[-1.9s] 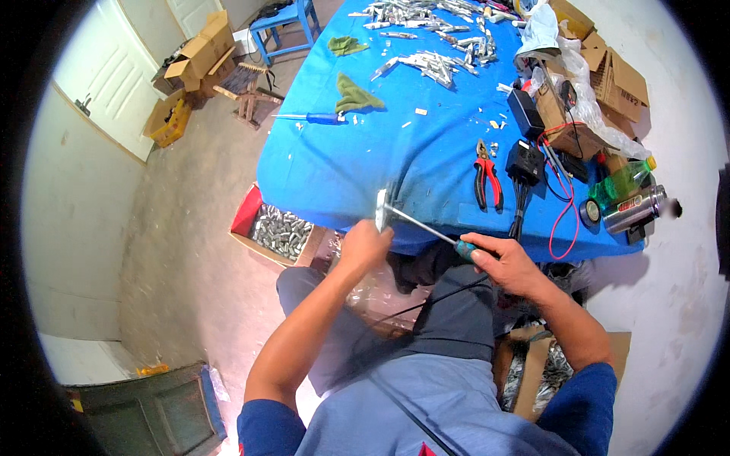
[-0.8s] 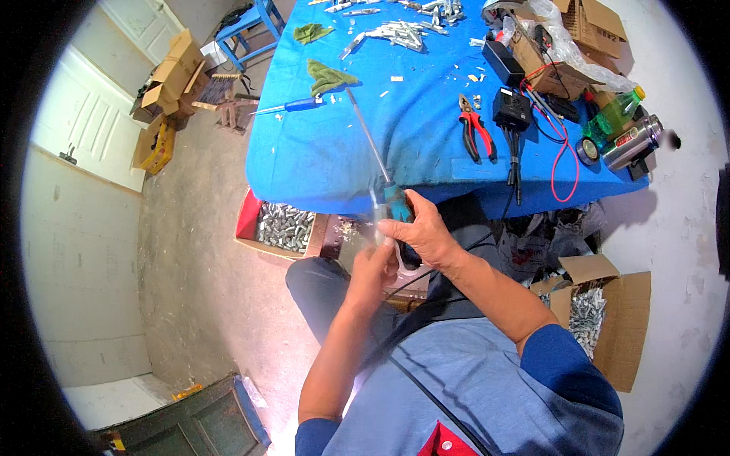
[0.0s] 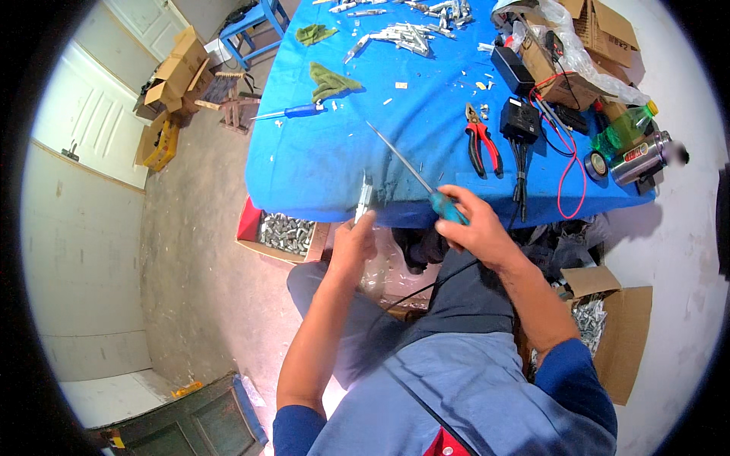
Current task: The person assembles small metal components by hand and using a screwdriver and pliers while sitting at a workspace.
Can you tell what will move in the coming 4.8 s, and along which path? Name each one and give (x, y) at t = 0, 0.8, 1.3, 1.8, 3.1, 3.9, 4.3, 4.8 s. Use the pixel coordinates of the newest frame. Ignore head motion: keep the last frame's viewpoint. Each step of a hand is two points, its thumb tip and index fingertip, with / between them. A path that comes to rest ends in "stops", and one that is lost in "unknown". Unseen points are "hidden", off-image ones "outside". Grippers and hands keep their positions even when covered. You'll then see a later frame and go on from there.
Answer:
teal-handled screwdriver: (433, 194) (458, 238) (455, 234) (456, 224) (441, 198) (434, 190) (435, 204) (438, 219)
right hand: (440, 222)/(436, 204) (484, 247)/(470, 233) (478, 246)/(462, 229) (483, 234)/(467, 222) (469, 212)/(453, 196) (458, 199)/(445, 189) (459, 221)/(446, 203) (466, 232)/(448, 213)

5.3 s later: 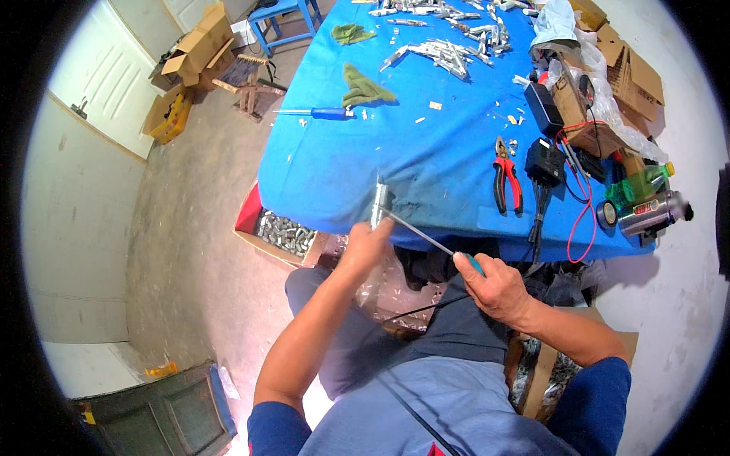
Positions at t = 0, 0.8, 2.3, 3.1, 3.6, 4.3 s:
teal-handled screwdriver: (452, 253) (458, 249) (458, 234) (447, 243) (462, 236) (465, 233)
right hand: (472, 280)/(460, 255) (479, 265)/(466, 246) (481, 244)/(465, 229) (466, 264)/(458, 242) (483, 246)/(468, 230) (485, 240)/(470, 229)

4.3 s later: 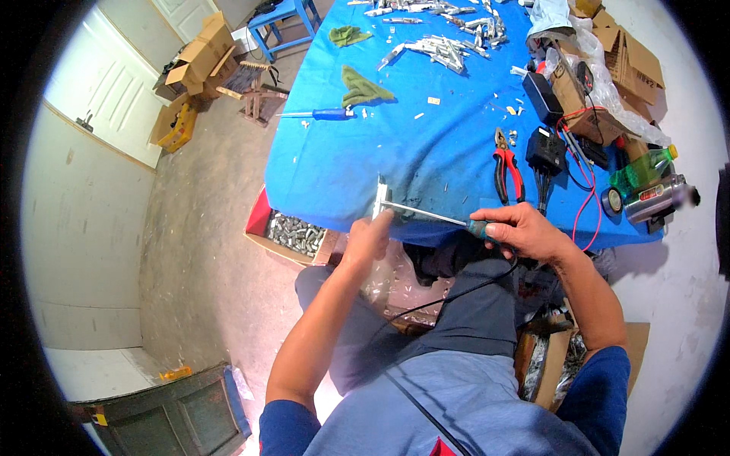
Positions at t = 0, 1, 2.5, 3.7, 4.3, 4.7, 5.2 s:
teal-handled screwdriver: (465, 225) (451, 237) (463, 225) (460, 224) (455, 227) (470, 221) (396, 193)
silver cylinder component with white plastic: (380, 202) (375, 202) (379, 202) (377, 202) (374, 200) (373, 201) (392, 215)
left hand: (388, 211)/(378, 231) (388, 212)/(383, 235) (391, 215)/(385, 234) (388, 214)/(387, 236) (390, 213)/(382, 231) (389, 211)/(381, 229) (405, 226)/(401, 233)
right hand: (486, 231)/(471, 221) (468, 259)/(460, 237) (483, 231)/(470, 221) (477, 230)/(465, 221) (469, 246)/(465, 222) (478, 238)/(472, 223) (398, 225)/(401, 214)

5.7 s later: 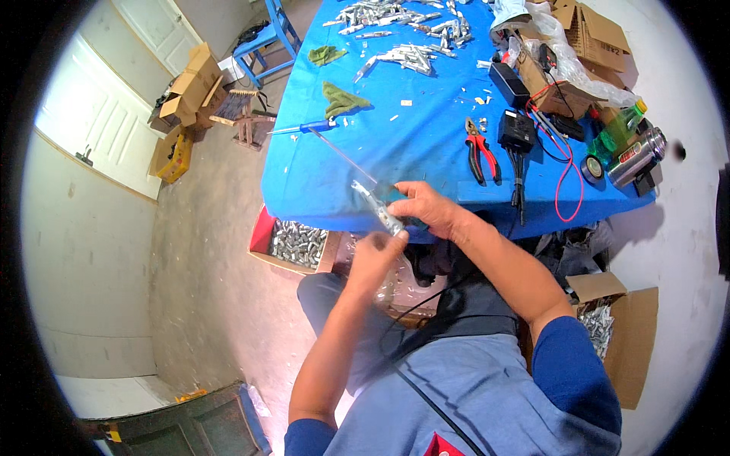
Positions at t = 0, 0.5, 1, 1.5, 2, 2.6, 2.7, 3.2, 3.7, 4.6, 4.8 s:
teal-handled screwdriver: (380, 185) (384, 165) (380, 170) (377, 177) (399, 157) (413, 138) (437, 140) (476, 192) (466, 191) (462, 177) (461, 176)
silver cylinder component with white plastic: (381, 211) (400, 188) (404, 183) (406, 192) (392, 180) (399, 173) stops
left hand: (401, 234)/(395, 245) (366, 196)/(353, 207) (367, 192)/(358, 196) (377, 198)/(364, 202) (376, 191)/(365, 200) (384, 192)/(370, 199) stops
right hand: (391, 209)/(382, 204) (408, 183)/(397, 185) (412, 178)/(407, 181) (406, 183)/(402, 183) (413, 176)/(413, 157) (424, 162)/(423, 148) (447, 165)/(447, 150) (497, 214)/(489, 190) (488, 213)/(477, 190) (488, 191)/(474, 175) (487, 192)/(474, 176)

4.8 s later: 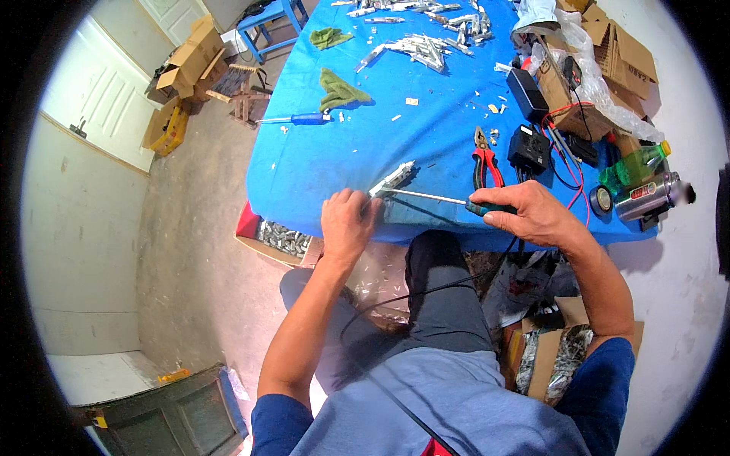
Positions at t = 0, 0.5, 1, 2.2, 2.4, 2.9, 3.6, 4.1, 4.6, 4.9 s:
teal-handled screwdriver: (464, 203) (457, 206) (453, 212) (481, 199) (439, 192) (461, 132) (399, 134) stops
silver cylinder component with white plastic: (392, 179) (385, 174) (383, 172) (373, 170) stops
white plastic frame piece: hidden hidden hidden (409, 201) (425, 216) (481, 137) (499, 150) (547, 332) hidden hidden
left hand: (377, 202)/(364, 207) (378, 199)/(364, 207) (376, 197)/(363, 204) (405, 225)/(400, 244) (425, 240)/(421, 257) (412, 266)/(407, 279) (358, 289)/(360, 303) (368, 283)/(366, 296) (372, 280)/(373, 287) (381, 280)/(382, 288)
right hand: (490, 220)/(477, 198) (481, 217)/(468, 201) (472, 228)/(464, 211) (469, 223)/(472, 214) (427, 221)/(432, 214) (453, 163)/(471, 149) (505, 169)/(511, 150) (549, 345)/(555, 334) (584, 350)/(582, 350) (496, 278)/(497, 270)

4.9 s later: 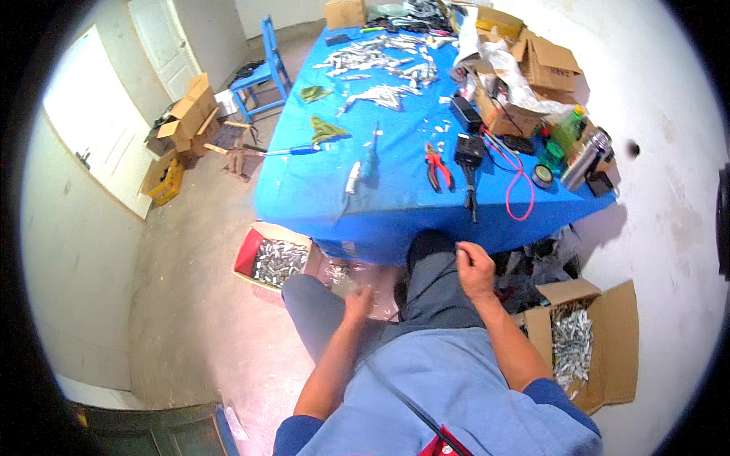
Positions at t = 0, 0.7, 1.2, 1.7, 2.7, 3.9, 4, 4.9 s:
silver cylinder component with white plastic: (352, 178) (357, 186) (359, 199) (402, 305) (401, 307) (413, 322) stops
left hand: (370, 286)/(372, 294) (363, 290)/(367, 301) (363, 289)/(365, 299) (392, 311)/(393, 318) (383, 300)/(391, 317) (423, 326)/(416, 319) stops
right hand: (464, 253)/(464, 246) (365, 180)/(359, 180) (367, 202)/(363, 200) (413, 298)/(418, 302) (411, 298)/(410, 310) (420, 312)/(424, 315) (423, 317)/(421, 316) (425, 321)/(429, 312)

